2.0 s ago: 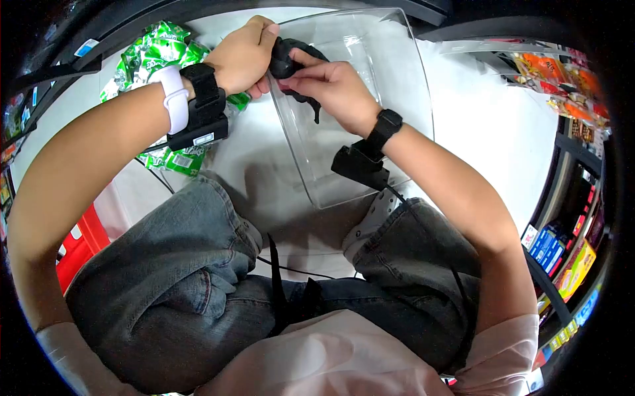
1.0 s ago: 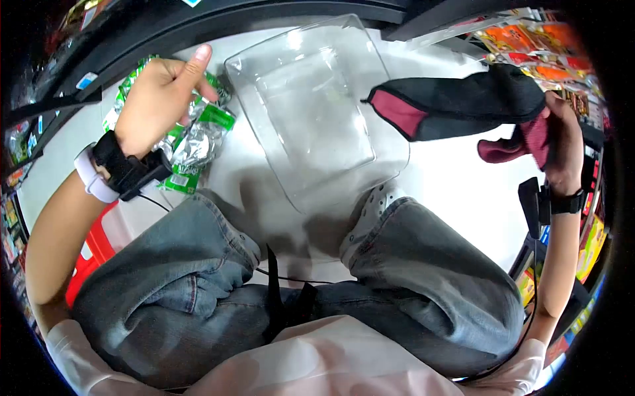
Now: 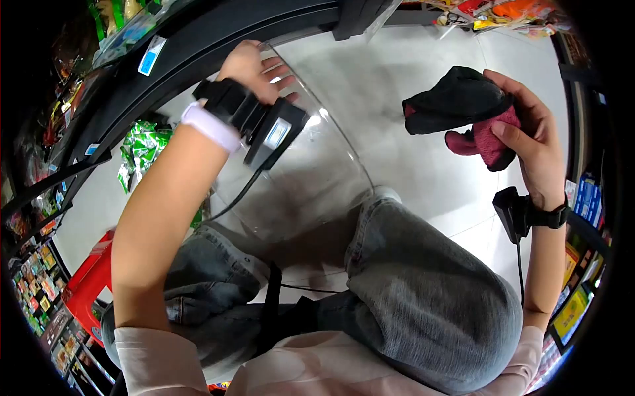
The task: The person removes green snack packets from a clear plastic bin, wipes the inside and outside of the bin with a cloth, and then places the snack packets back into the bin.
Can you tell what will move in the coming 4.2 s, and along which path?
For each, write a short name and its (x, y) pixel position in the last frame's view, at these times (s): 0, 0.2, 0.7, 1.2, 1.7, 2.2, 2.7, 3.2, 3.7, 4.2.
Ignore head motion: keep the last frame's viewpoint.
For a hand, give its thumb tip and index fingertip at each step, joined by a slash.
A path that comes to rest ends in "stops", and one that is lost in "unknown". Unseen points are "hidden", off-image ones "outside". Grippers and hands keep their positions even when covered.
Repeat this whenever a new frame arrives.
clear plastic bin: (293, 158) (278, 162) (164, 184) (77, 127) (96, 224) (97, 222) hidden hidden hidden hidden
black and maroon cloth: (468, 111) (466, 118) (501, 104) (76, 341) (51, 134) (47, 101) hidden hidden (179, 217) hidden
left hand: (261, 44)/(281, 55) (234, 74)/(277, 79) (179, 352)/(208, 309) (149, 352)/(128, 315) (127, 365)/(140, 358) (128, 378)/(144, 359) unknown
right hand: (494, 122)/(488, 77) (496, 120)/(488, 97) unknown

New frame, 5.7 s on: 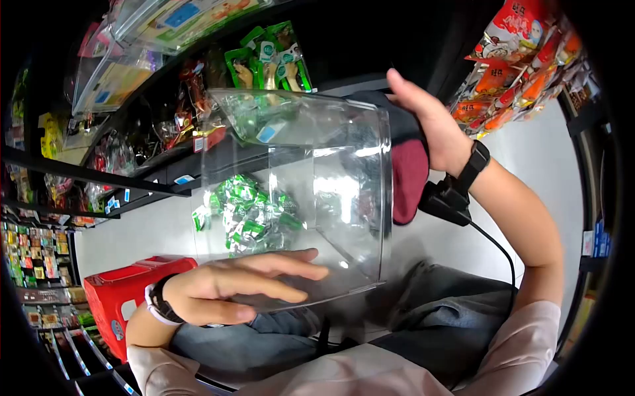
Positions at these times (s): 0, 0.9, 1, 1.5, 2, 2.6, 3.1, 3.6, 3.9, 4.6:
clear plastic bin: (298, 198) (317, 213) (314, 197) (327, 166) (333, 206) (312, 200) (335, 173) (353, 195) (374, 225) (366, 236)
black and maroon cloth: (402, 148) (399, 183) (390, 192) (295, 186) (346, 115) (355, 98) (277, 187) (422, 165) (423, 161) (405, 157)
left hand: (257, 321)/(307, 300) (177, 253)/(259, 194) (202, 237)/(260, 192) (276, 275)/(290, 226) (274, 304)/(293, 268) (268, 298)/(283, 260) (271, 300)/(289, 263) (259, 304)/(281, 291) (269, 314)/(300, 302) (274, 313)/(308, 305)
right hand: (386, 80)/(365, 105) (368, 181)/(378, 137) (365, 206)/(377, 155) (342, 293)/(274, 253) (387, 135)/(341, 98) (383, 123)/(345, 81) (312, 215)/(266, 187) (425, 143)/(413, 138) (429, 135)/(421, 134) (412, 158)/(407, 148)

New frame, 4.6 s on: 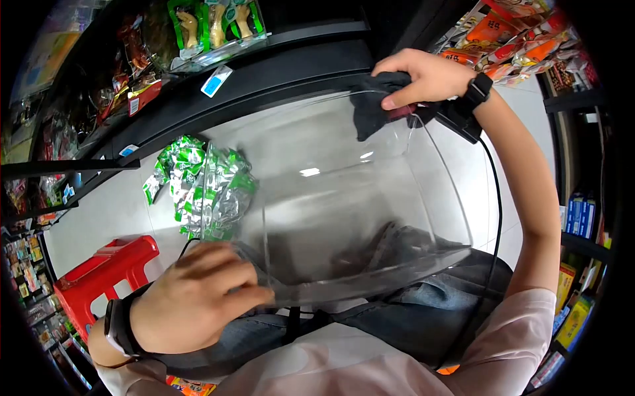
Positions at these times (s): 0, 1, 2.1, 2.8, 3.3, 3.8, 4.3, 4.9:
clear plastic bin: (332, 198) (316, 180) (307, 165) stops
black and maroon cloth: (380, 104) (355, 203) (356, 185) (159, 202) (136, 258) (146, 296) (147, 291) (146, 291)
left hand: (229, 310)/(268, 297) (229, 150)/(225, 147) (236, 141)/(248, 132) (202, 186)/(201, 148) (112, 264)/(118, 255) (140, 314)/(132, 309) (133, 294)/(131, 300) (133, 284)/(128, 288)
right hand: (389, 106)/(382, 94) (375, 208)/(379, 191) (370, 174)/(381, 171) (277, 180)/(249, 125) (276, 169)/(258, 153) (247, 176)/(232, 167) (272, 176)/(258, 169) (295, 176)/(281, 168)

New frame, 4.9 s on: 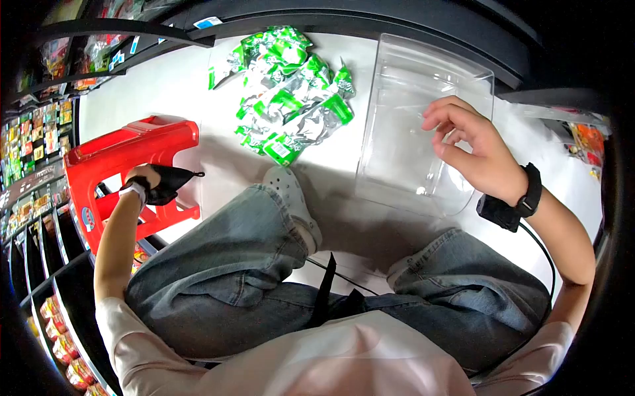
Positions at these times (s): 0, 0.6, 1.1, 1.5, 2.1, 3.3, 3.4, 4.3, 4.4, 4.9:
green and silver snack packet: (311, 127) (317, 127) (323, 104) (417, 141) (412, 121) (393, 114) (394, 114) (394, 113) (393, 113) (389, 111)
green and silver snack packet: hidden hidden (318, 134) (318, 134) (318, 134) (332, 137) (334, 138) (329, 140) (331, 129) (391, 131)
left hand: (154, 172)/(147, 174) (308, 124)/(298, 115) (303, 100)/(287, 94) (359, 150)/(377, 145) (293, 112)/(291, 103) (313, 141)/(313, 133) (320, 148)/(320, 138) (325, 138)/(323, 127) (322, 126)/(320, 116) (337, 139)/(339, 139)
right hand: (442, 147)/(433, 128) (473, 191)/(469, 168) (453, 173)/(448, 166) (454, 147)/(430, 136) (418, 131)/(418, 125) (400, 125)/(401, 114) (403, 127)/(403, 111) (401, 124)/(401, 110) (403, 122)/(403, 111) (414, 103)/(408, 110)

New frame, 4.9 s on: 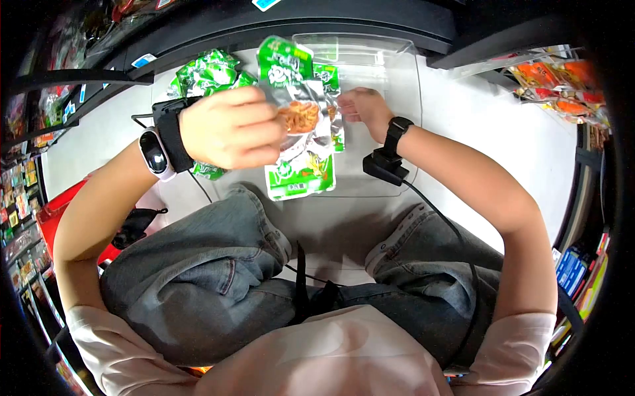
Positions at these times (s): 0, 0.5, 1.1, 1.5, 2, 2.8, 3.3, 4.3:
green and silver snack packet: (297, 119) (335, 98) (329, 112) (328, 111) (329, 111) (334, 110) (326, 110) (326, 110)
green and silver snack packet: hidden hidden (270, 115) (277, 114) (277, 116) (273, 120) (282, 78) (312, 94)
left hand: (261, 142)/(262, 142) (273, 92)/(288, 84) (262, 124)/(268, 115) (276, 112)/(284, 104) (259, 105)/(259, 102) (263, 121)/(267, 117) (259, 143)/(260, 139) (310, 131)/(308, 110)
right hand: (343, 93)/(340, 101) (335, 90)/(338, 85) (331, 108)/(347, 101) (337, 108)/(343, 103) (337, 106)/(354, 94) (347, 104)/(359, 95) (291, 76)/(269, 88) (344, 34)/(327, 50)

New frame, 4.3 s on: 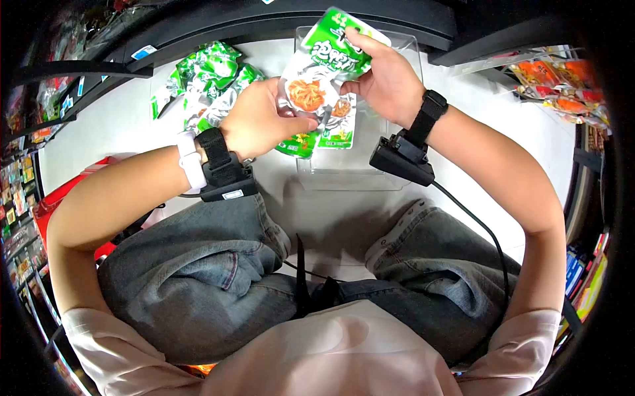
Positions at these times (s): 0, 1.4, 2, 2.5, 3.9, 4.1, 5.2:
green and silver snack packet: (317, 84) (345, 107) stops
blue and white price tag: outside outside outside outside (322, 151) (326, 189) hidden
left hand: (315, 121)/(312, 101) (283, 125)/(284, 117) (263, 70)/(261, 61) outside (316, 152)/(321, 140) (315, 184)/(319, 174) (223, 155)/(220, 143)
right hand: (351, 26)/(333, 41) (355, 44)/(356, 36) (328, 10)/(328, 2) (349, 30)/(349, 23) (350, 138)/(353, 131) (353, 186)/(352, 180) (356, 188)/(356, 188)

